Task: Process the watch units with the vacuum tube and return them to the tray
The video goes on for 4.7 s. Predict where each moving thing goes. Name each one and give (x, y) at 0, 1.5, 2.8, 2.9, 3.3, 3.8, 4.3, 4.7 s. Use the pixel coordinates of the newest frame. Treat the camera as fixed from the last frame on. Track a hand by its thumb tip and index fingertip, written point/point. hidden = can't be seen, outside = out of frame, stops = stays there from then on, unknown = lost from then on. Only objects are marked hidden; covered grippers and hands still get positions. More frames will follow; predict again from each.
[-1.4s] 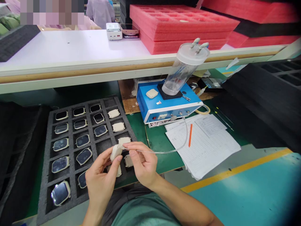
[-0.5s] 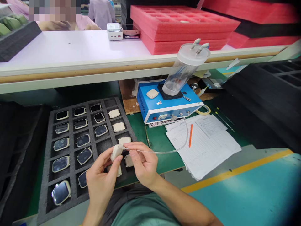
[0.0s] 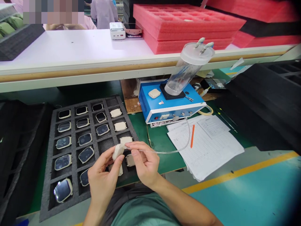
cream smartwatch body: (118, 151) (111, 149) (108, 157) (106, 149) stops
cream smartwatch body: (103, 129) (103, 129) (103, 129) (103, 129) (103, 129) (104, 132) (112, 148) (121, 149)
clear vacuum tube: (169, 152) (173, 153) (162, 145) (163, 145) (163, 146) (164, 147) (172, 151) (168, 157)
left hand: (122, 155)/(117, 147) (111, 150)/(112, 145) (115, 169)/(112, 158) (112, 176)/(113, 167) (112, 161)/(112, 153) (106, 138)/(108, 133) (107, 147)/(107, 134) (123, 153)/(117, 147)
right hand: (133, 151)/(128, 149) (137, 149)/(131, 148) (123, 149)/(119, 149) (123, 149)/(119, 150) (124, 151)/(120, 152) (125, 151)/(120, 153) (137, 150)/(133, 149) (134, 154)/(129, 153)

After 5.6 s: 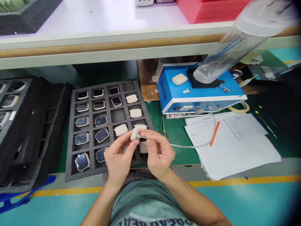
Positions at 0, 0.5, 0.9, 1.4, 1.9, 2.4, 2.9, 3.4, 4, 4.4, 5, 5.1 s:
cream smartwatch body: (135, 134) (137, 133) (139, 132) (139, 132) (139, 133) (130, 138) (124, 147) (96, 146) (99, 143) (113, 135) (105, 138) (104, 140)
clear vacuum tube: (186, 147) (189, 144) (192, 144) (193, 144) (192, 144) (184, 139) stops
small white sticker: hidden hidden hidden hidden hidden hidden (137, 140) (130, 123) (126, 118) stops
left hand: (138, 140)/(133, 131) (137, 138)/(132, 130) (137, 137)/(131, 128) (137, 138)/(131, 129) (137, 138)/(131, 129) (126, 136)/(126, 128) (126, 141)/(128, 133) (103, 139)/(104, 131) (108, 132)/(111, 129) (122, 133)/(119, 130) (120, 133)/(118, 132) (120, 134)/(116, 132)
right hand: (150, 140)/(145, 138) (150, 139)/(145, 137) (150, 137)/(145, 135) (150, 137)/(145, 135) (149, 137)/(145, 135) (142, 136)/(140, 127) (138, 139)/(132, 144) (138, 124)/(135, 130) (135, 126)/(134, 132) (137, 133)/(133, 136) (133, 135)/(128, 136) (131, 136)/(126, 138)

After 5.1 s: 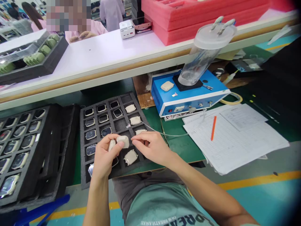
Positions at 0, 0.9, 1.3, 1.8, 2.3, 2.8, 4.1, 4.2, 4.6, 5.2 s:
cream smartwatch body: (111, 146) (114, 144) (116, 145) (119, 146) (122, 145) (123, 146) (127, 136) (130, 136) (132, 136) (132, 136)
left hand: (124, 141)/(121, 139) (125, 139)/(122, 138) (128, 140)/(125, 139) (113, 138)/(119, 138) (117, 142)/(123, 139) (119, 141)/(122, 141) (130, 141)/(126, 134) (132, 141)/(128, 133) (134, 142)/(132, 132) (134, 141)/(132, 132)
right hand: (134, 141)/(130, 144) (135, 139)/(131, 142) (135, 139)/(132, 143) (135, 143)/(132, 147) (132, 146)/(129, 151) (124, 147)/(125, 142) (144, 136)/(141, 135) stops

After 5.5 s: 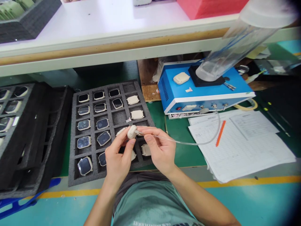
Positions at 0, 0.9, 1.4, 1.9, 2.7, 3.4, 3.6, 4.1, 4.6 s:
cream smartwatch body: (132, 132) (131, 130) (131, 130) (131, 132) (131, 131) (116, 135) (109, 144) (108, 145) (106, 147)
clear vacuum tube: (192, 144) (192, 140) (193, 141) (192, 143) (191, 140) (183, 150) stops
orange pry stick: (221, 133) (221, 133) (221, 133) (221, 133) (221, 133) (221, 133) (220, 133) (167, 138) (138, 137)
left hand: (133, 139)/(132, 128) (134, 137)/(129, 126) (134, 137)/(129, 126) (133, 137)/(130, 127) (134, 137)/(129, 126) (120, 137)/(119, 130) (100, 144)/(112, 132) (100, 136)/(112, 135) (100, 137)/(110, 138)
right hand: (146, 134)/(141, 133) (146, 132)/(140, 131) (146, 132)/(140, 133) (146, 134)/(140, 134) (146, 131)/(140, 132) (220, 133)/(222, 139) (219, 137)/(221, 145) (147, 141)/(147, 139) (114, 142)/(116, 142)

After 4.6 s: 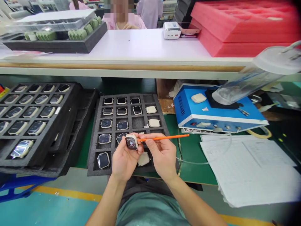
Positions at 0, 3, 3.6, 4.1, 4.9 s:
cream smartwatch body: (143, 136) (143, 136) (140, 139) (131, 140) (132, 140)
orange pry stick: (164, 138) (235, 153) stops
small white sticker: (146, 126) (146, 126) (145, 128) (139, 138) hidden
left hand: (126, 134)/(137, 135) (165, 113)/(162, 113) (142, 143)/(141, 139) (131, 136)/(132, 134) (134, 138)/(134, 136)

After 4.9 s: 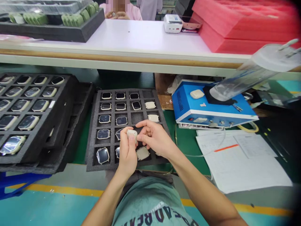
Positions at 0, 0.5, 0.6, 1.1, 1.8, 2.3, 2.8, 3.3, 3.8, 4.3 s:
cream smartwatch body: (132, 135) (133, 132) (135, 133) (147, 128) (152, 128) (152, 128) (152, 128) (154, 125) stops
clear vacuum tube: (193, 156) (191, 154) (192, 149) (201, 144) (201, 144) (201, 144) (200, 143) (196, 139) stops
left hand: (134, 133)/(134, 130) (139, 133)/(133, 131) (140, 133)/(134, 130) (146, 131)/(139, 123) (151, 135)/(147, 127) stops
right hand: (135, 137)/(134, 128) (197, 153)/(191, 153) (207, 147)/(200, 148) (166, 130)/(163, 130) (165, 130)/(162, 130) (166, 131)/(162, 130) (165, 130)/(162, 130) (168, 126)/(161, 126) (168, 125)/(161, 126) (166, 127)/(161, 127)

